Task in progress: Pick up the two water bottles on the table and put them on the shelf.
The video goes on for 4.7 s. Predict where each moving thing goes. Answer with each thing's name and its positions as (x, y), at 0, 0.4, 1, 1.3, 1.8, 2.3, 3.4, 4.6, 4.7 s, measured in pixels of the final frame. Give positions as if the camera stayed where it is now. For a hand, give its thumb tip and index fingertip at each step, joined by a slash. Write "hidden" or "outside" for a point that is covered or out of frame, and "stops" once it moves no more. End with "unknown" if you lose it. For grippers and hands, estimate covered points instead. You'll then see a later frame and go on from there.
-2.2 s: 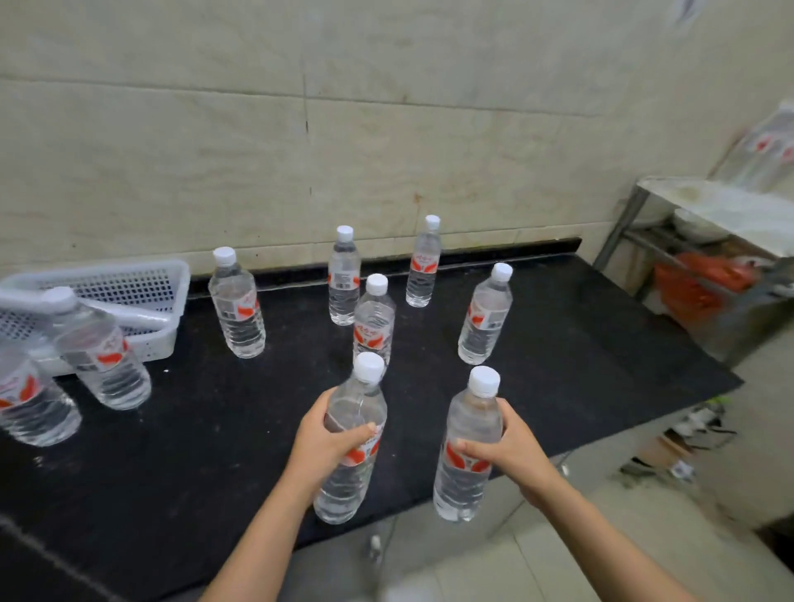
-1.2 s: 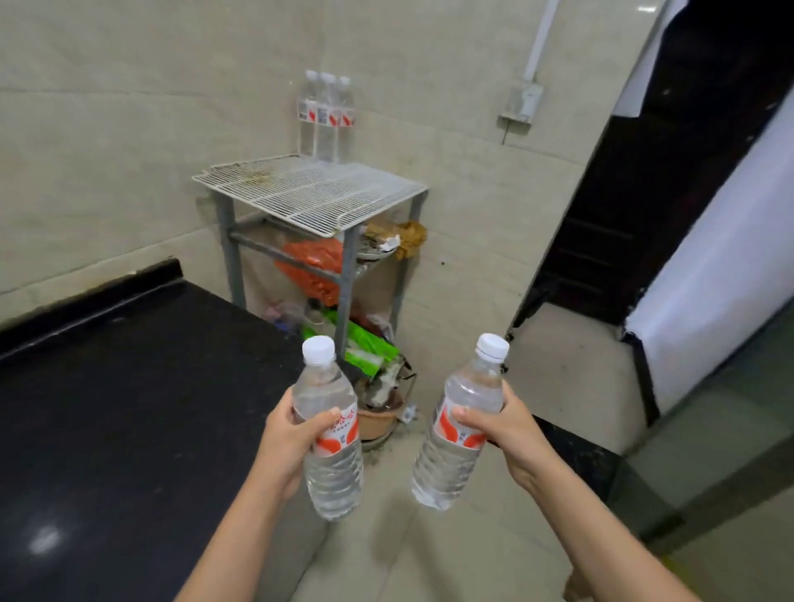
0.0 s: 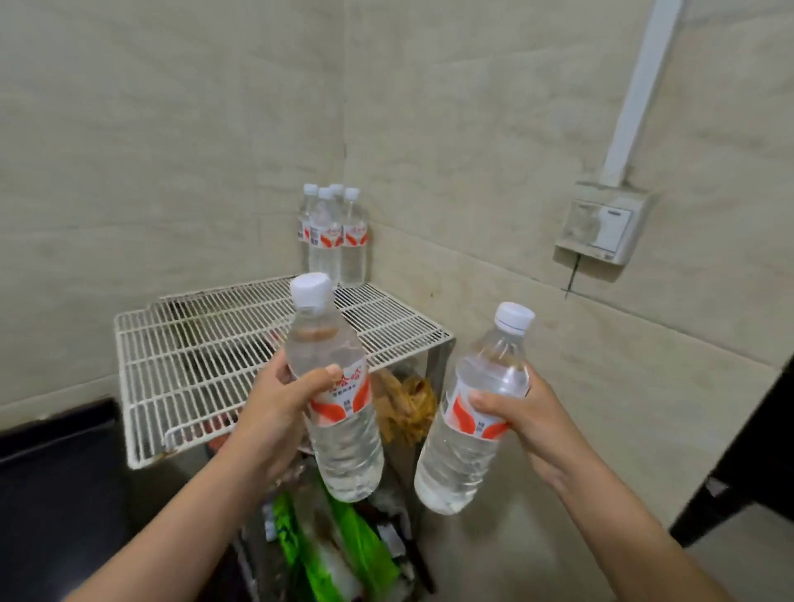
clear water bottle with red label: (335, 395) (324, 272) (334, 264) (337, 253) (340, 256) (341, 255) hidden hidden hidden
clear water bottle with red label: (473, 412) (412, 253) (388, 237) (375, 225) (378, 230) (380, 230) hidden hidden hidden
left hand: (341, 377)/(340, 341) (331, 243)/(328, 232) (343, 241)/(340, 233) (344, 235)/(339, 226) (356, 260)/(325, 242) (359, 283)/(334, 266) outside unknown
right hand: (475, 413)/(472, 363) (413, 260)/(417, 240) (374, 244)/(384, 229) (363, 243)/(360, 220) (358, 259)/(373, 226) (358, 278)/(370, 260) (63, 434)/(44, 378) unknown

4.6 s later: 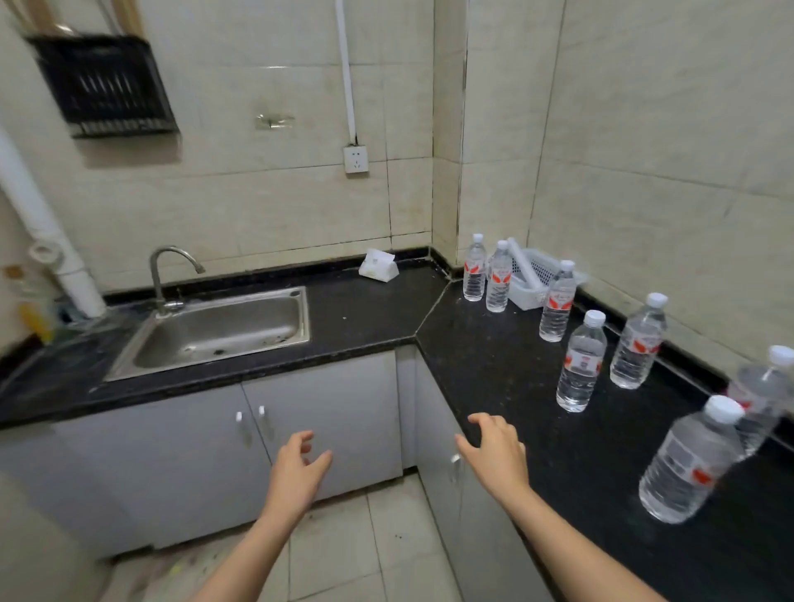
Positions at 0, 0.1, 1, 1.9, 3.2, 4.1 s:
clear water bottle with red label: (474, 268) (474, 268) (474, 268) (474, 268) (487, 356) outside
clear water bottle with red label: (499, 277) (499, 277) (499, 277) (499, 277) (496, 394) hidden
left hand: (328, 452)/(313, 435) (326, 428)/(314, 415) (391, 333)/(390, 329) (464, 290)/(452, 279) (479, 378)/(490, 362) outside
right hand: (457, 432)/(469, 413) (444, 403)/(456, 389) (450, 333)/(465, 334) (483, 280)/(507, 275) (484, 389)/(507, 398) unknown

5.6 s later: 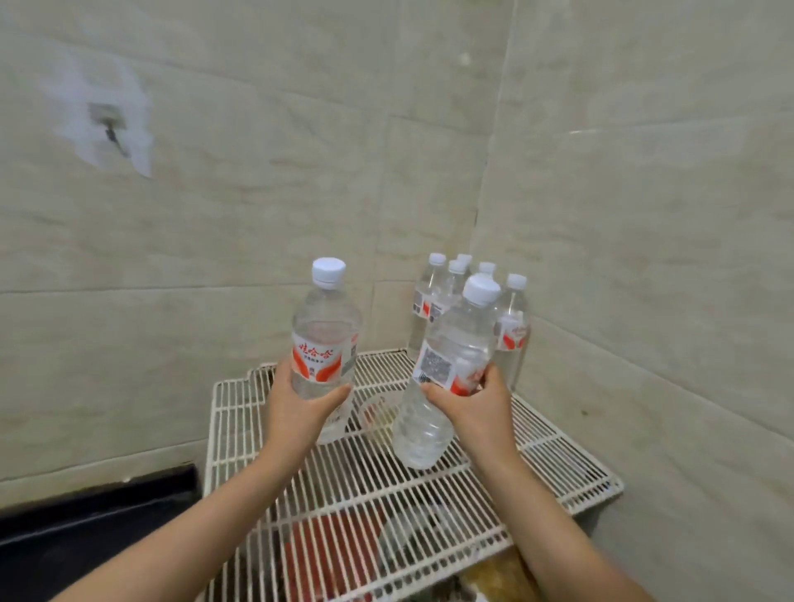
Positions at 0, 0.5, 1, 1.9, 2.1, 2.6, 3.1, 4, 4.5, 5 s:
clear water bottle with red label: (324, 351) (336, 313) (338, 308) (361, 309) stops
clear water bottle with red label: (447, 372) (399, 324) (392, 308) stops
left hand: (354, 385)/(324, 349) (355, 337)/(333, 320) (356, 332)/(330, 317) (379, 347)/(324, 333) (362, 365)/(309, 347) (155, 530)/(56, 508) unknown
right hand: (417, 386)/(453, 358) (382, 331)/(407, 314) (377, 317)/(401, 308) (404, 359)/(410, 343) (406, 371)/(409, 352) (263, 455)/(255, 437) outside unknown

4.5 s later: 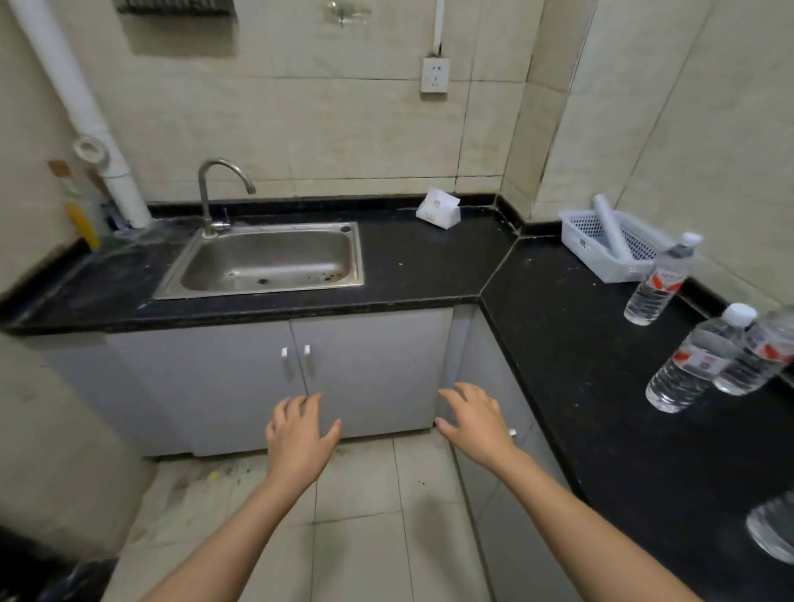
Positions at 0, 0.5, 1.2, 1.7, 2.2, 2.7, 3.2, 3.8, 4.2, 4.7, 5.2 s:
clear water bottle with red label: (661, 281) (661, 281) (661, 281) (661, 281) (661, 277) (660, 284) (635, 323) (653, 558) outside hidden hidden
clear water bottle with red label: (697, 360) (697, 360) (697, 360) (701, 360) (710, 366) (688, 365) (633, 395) outside outside hidden hidden
left hand: (336, 415)/(316, 391) (419, 276)/(414, 260) (591, 286)/(592, 273) (625, 296)/(622, 274) (654, 296)/(650, 266) (658, 294)/(662, 284) (624, 335)/(646, 324) (610, 559)/(677, 590) outside unknown
right hand: (436, 416)/(439, 384) (502, 317)/(519, 305) (660, 363)/(700, 365) (665, 349)/(730, 382) (686, 347)/(726, 379) (666, 353)/(697, 372) (617, 379)/(646, 402) outside outside unknown

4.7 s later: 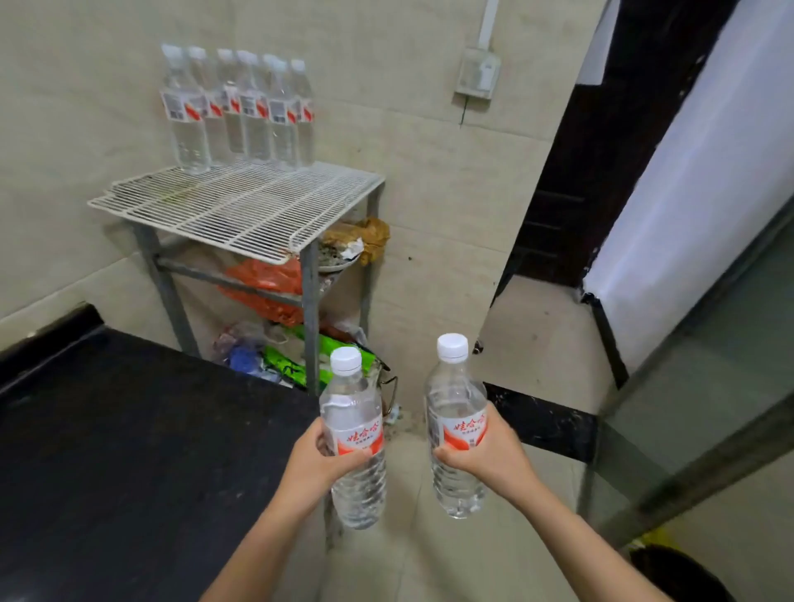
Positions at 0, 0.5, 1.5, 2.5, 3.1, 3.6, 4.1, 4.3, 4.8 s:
clear water bottle with red label: (354, 439) (288, 221) (221, 122) (220, 120) (220, 121) (220, 121) hidden hidden hidden
clear water bottle with red label: (457, 427) (385, 207) (235, 115) (227, 124) (231, 115) (231, 115) hidden hidden hidden
left hand: (375, 466)/(359, 424) (316, 233)/(292, 221) (234, 125)/(216, 115) (234, 122)/(212, 114) (223, 146)/(176, 133) (146, 225)/(95, 224) outside outside unknown
right hand: (436, 455)/(452, 414) (368, 234)/(377, 205) (232, 122)/(231, 102) (231, 143)/(232, 129) (235, 106)/(244, 64) (204, 179)/(180, 151) (213, 486)/(140, 481) outside unknown

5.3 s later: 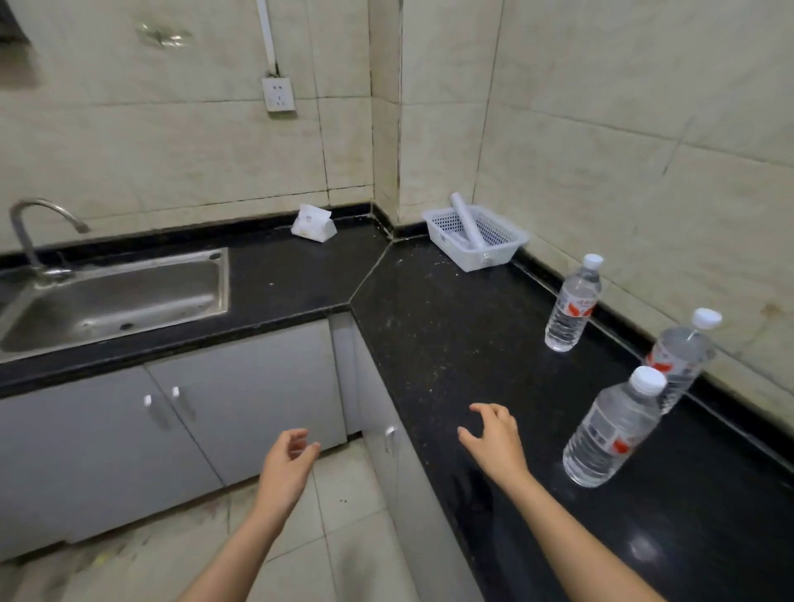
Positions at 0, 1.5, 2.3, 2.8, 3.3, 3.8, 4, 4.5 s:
clear water bottle with red label: (573, 304) (580, 303) (572, 297) (551, 325) (500, 335) (515, 510) outside hidden
clear water bottle with red label: (677, 359) (677, 359) (675, 363) (599, 357) (518, 373) outside outside hidden
left hand: (317, 447)/(311, 434) (581, 317)/(570, 291) (569, 304)/(579, 290) (551, 323)/(558, 322) (498, 337)/(508, 325) (496, 511)/(548, 505) outside unknown
right hand: (459, 427)/(471, 405) (608, 362)/(656, 388) (651, 356)/(698, 384) (573, 357)/(616, 373) (497, 373)/(536, 380) outside outside unknown

